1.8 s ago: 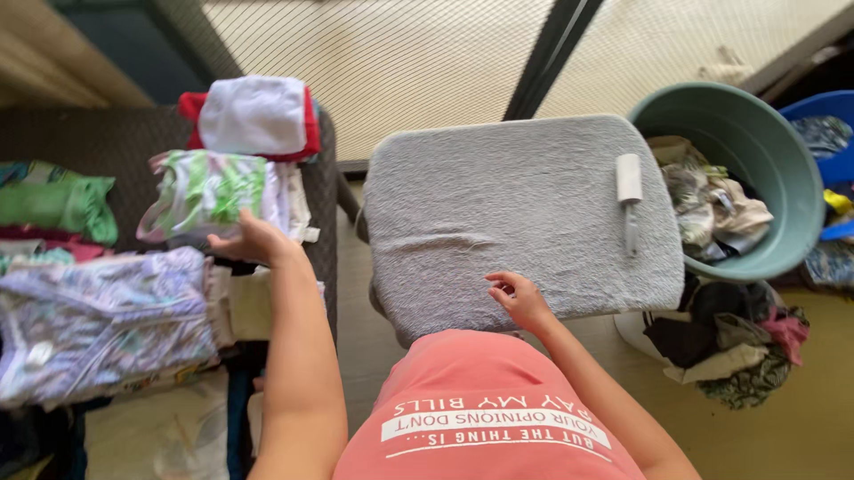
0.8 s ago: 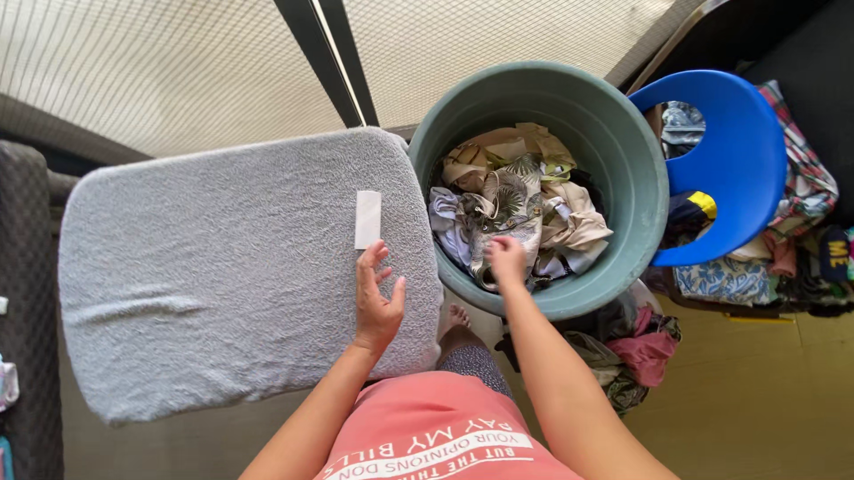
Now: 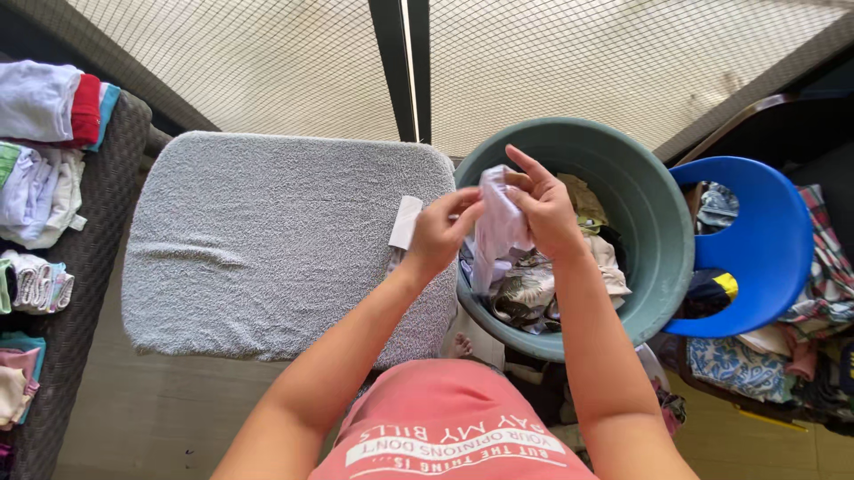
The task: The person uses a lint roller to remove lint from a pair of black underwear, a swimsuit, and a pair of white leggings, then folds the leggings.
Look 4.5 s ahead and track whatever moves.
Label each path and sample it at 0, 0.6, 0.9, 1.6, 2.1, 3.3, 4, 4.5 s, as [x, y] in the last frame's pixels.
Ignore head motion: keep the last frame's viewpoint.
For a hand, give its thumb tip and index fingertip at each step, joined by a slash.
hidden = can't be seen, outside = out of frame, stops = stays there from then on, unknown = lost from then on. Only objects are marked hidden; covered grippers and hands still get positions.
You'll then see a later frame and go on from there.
white leggings: [498, 227] [532, 255] [524, 260] [457, 352] outside [236, 265] [193, 232] [147, 213]
left hand: [478, 208]/[479, 196] [563, 319]/[568, 309] [469, 234]/[477, 230] [434, 425]/[451, 423] outside [269, 297]/[250, 228] [223, 274]/[243, 257] [93, 214]/[106, 198]
right hand: [512, 198]/[512, 153] [524, 227]/[521, 211] [523, 253]/[512, 244] [464, 284]/[459, 268] [393, 359]/[393, 333] [189, 268]/[164, 269] [148, 233]/[147, 229] [237, 195]/[239, 186]

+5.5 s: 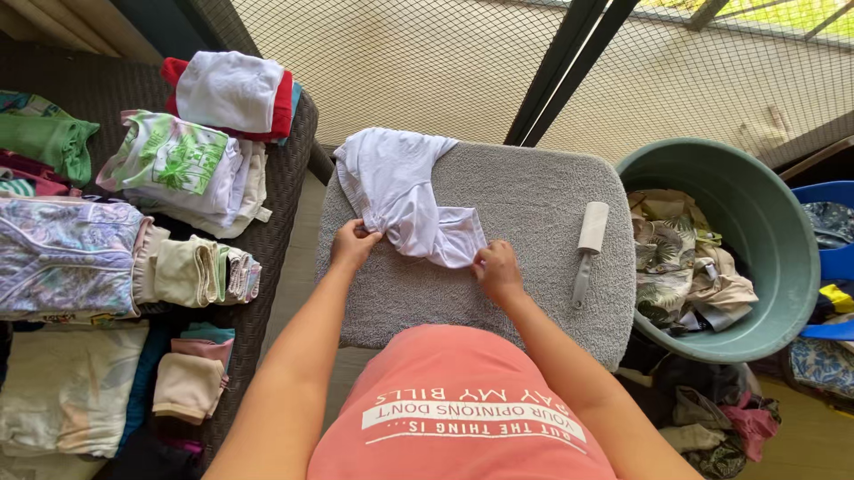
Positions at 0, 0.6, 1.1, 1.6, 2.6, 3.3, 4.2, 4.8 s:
white leggings: [404, 197] [459, 190] [446, 166] [432, 223] [428, 226] [430, 231] [433, 231] [428, 225]
lint roller with gray handle: [588, 249] [588, 249] [588, 249] [588, 249] [605, 257] [606, 263] [411, 285] [406, 293]
left hand: [379, 237]/[366, 225] [303, 157]/[327, 152] [333, 131]/[344, 132] [363, 260]/[363, 266] [359, 266]/[363, 270] [366, 271]/[370, 275] [367, 272]/[369, 276] [358, 273]/[360, 276]
right hand: [473, 265]/[477, 261] [632, 176]/[653, 163] [592, 144]/[596, 134] [584, 239]/[580, 239] [593, 283]/[606, 261] [584, 281]/[598, 268] [441, 315]/[426, 292] [447, 307]/[425, 285]

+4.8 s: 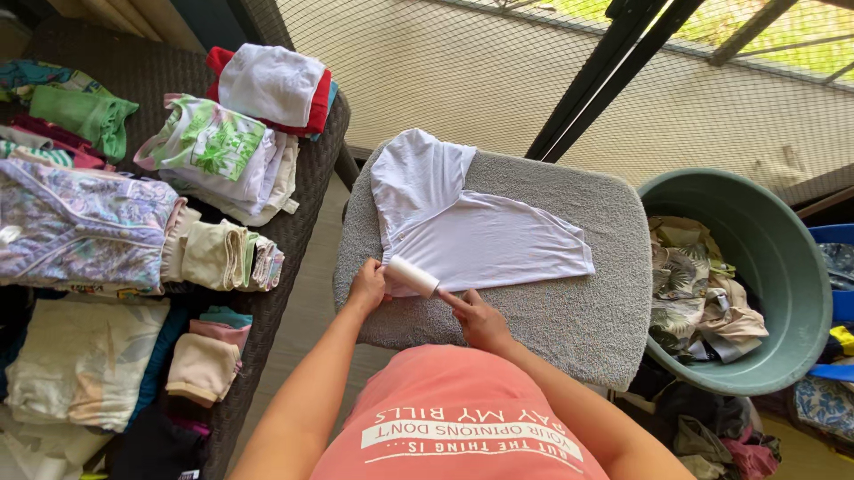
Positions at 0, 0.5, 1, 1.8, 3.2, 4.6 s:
white leggings: [456, 227] [465, 224] [478, 217] [414, 249] [492, 239] [485, 239]
lint roller with gray handle: [431, 289] [507, 271] [657, 257] [513, 205] [477, 271] [523, 199]
left hand: [384, 266]/[384, 269] [414, 248]/[385, 237] [426, 195]/[406, 193] [429, 239]/[388, 143] [423, 281]/[420, 234] [422, 284]/[429, 255]
right hand: [468, 308]/[449, 284] [524, 305]/[518, 282] [626, 281]/[636, 277] [474, 228]/[475, 222] [495, 302]/[483, 283] [529, 221]/[524, 204]

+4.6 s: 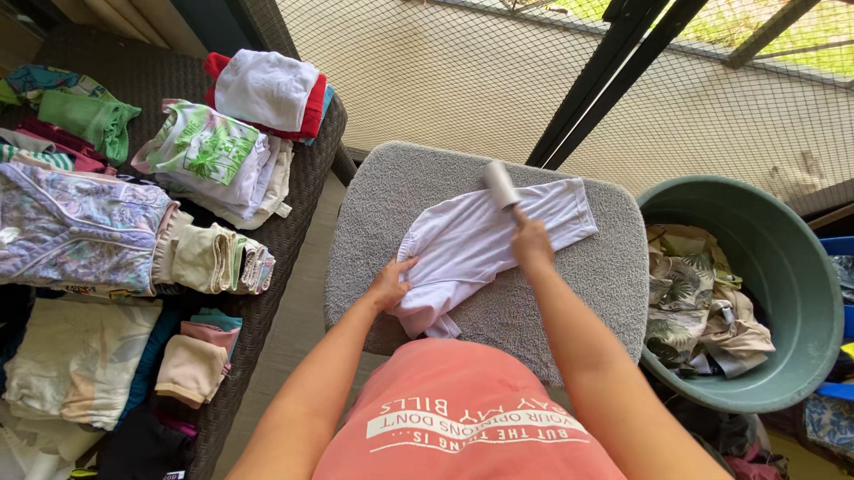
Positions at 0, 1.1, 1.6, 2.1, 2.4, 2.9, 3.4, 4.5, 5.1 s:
white leggings: [474, 243] [479, 245] [479, 244] [474, 240] [468, 247] [520, 99] [478, 227] [472, 233] [477, 234]
lint roller with gray handle: [510, 203] [548, 256] [483, 274] [597, 180] [556, 174] [785, 82] [651, 229] [529, 283] [495, 278]
left hand: [410, 287]/[417, 258] [413, 289]/[415, 256] [419, 219]/[412, 207] [413, 209]/[412, 201] [401, 248]/[398, 244] [436, 83]/[435, 73] [415, 290]/[416, 279] [404, 273]/[412, 280] [414, 292]/[413, 301]
right hand: [518, 225]/[513, 208] [552, 286]/[554, 261] [510, 304]/[501, 278] [601, 209]/[604, 213] [570, 207]/[573, 178] [689, 116]/[703, 113] [623, 254]/[631, 249] [535, 315]/[535, 293] [517, 310]/[511, 287]

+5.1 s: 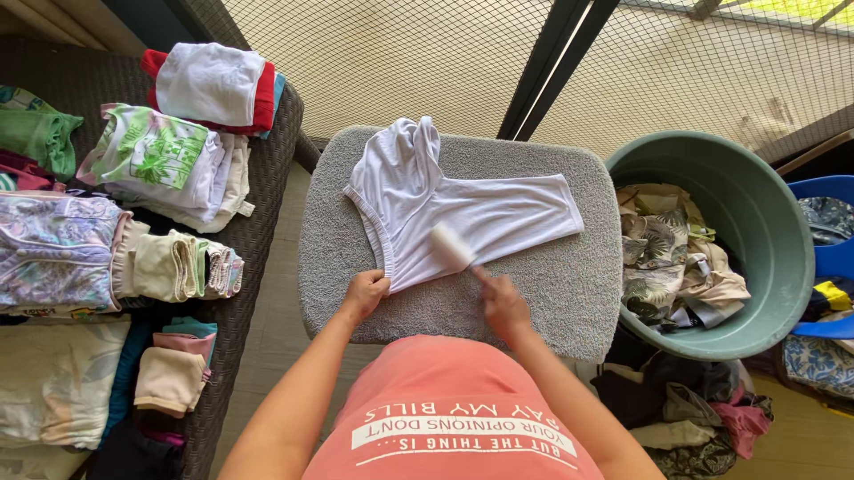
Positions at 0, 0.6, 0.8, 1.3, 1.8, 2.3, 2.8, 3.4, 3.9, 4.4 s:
white leggings: [444, 216] [444, 213] [441, 215] [437, 216] [445, 210] [433, 212] [375, 270] [385, 263] [450, 240] [442, 241]
lint roller with gray handle: [466, 259] [435, 264] [511, 195] [453, 199] [491, 190] [558, 214] [463, 174] [503, 112] [458, 264] [516, 212]
left hand: [387, 281]/[387, 291] [389, 256]/[385, 253] [388, 260]/[381, 258] [384, 254]/[381, 260] [383, 248]/[378, 252] [367, 209]/[370, 213] [301, 274]/[267, 256] [310, 261]/[307, 240] [384, 276]/[381, 248] [371, 273]/[363, 241]
right hand: [490, 288]/[482, 266] [468, 286]/[452, 264] [520, 221]/[516, 204] [470, 225]/[463, 208] [497, 221]/[504, 200] [548, 245]/[555, 247] [465, 208]/[468, 207] [497, 153]/[499, 150] [484, 294]/[477, 278] [527, 246]/[527, 224]

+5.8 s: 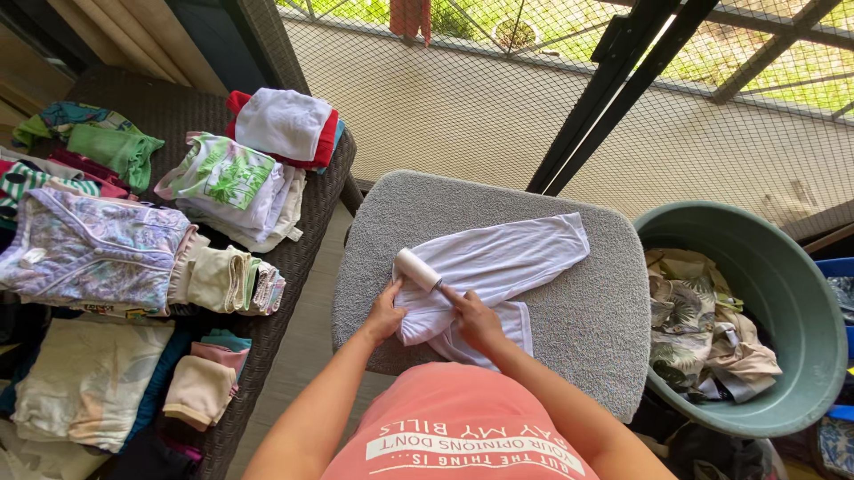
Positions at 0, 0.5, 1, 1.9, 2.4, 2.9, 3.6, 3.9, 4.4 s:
white leggings: [478, 271] [476, 271] [471, 281] [470, 280] [484, 283] [457, 269] [461, 281] [507, 287] [537, 277]
lint roller with gray handle: [434, 281] [442, 303] [495, 265] [485, 306] [502, 298] [599, 265] [597, 285] stops
left hand: [407, 310]/[402, 275] [402, 312]/[399, 274] [400, 317]/[404, 279] [398, 317]/[407, 301] [402, 292]/[402, 281] [372, 227]/[384, 211] [526, 295]/[530, 282] [572, 368]/[583, 373] [490, 331]/[517, 268]
right hand: [461, 311]/[447, 283] [471, 330]/[459, 307] [509, 297]/[506, 276] [501, 344]/[498, 325] [522, 331]/[516, 319] [600, 294]/[608, 277] [504, 282]/[492, 286] [475, 253]/[460, 252] [513, 218]/[499, 207]

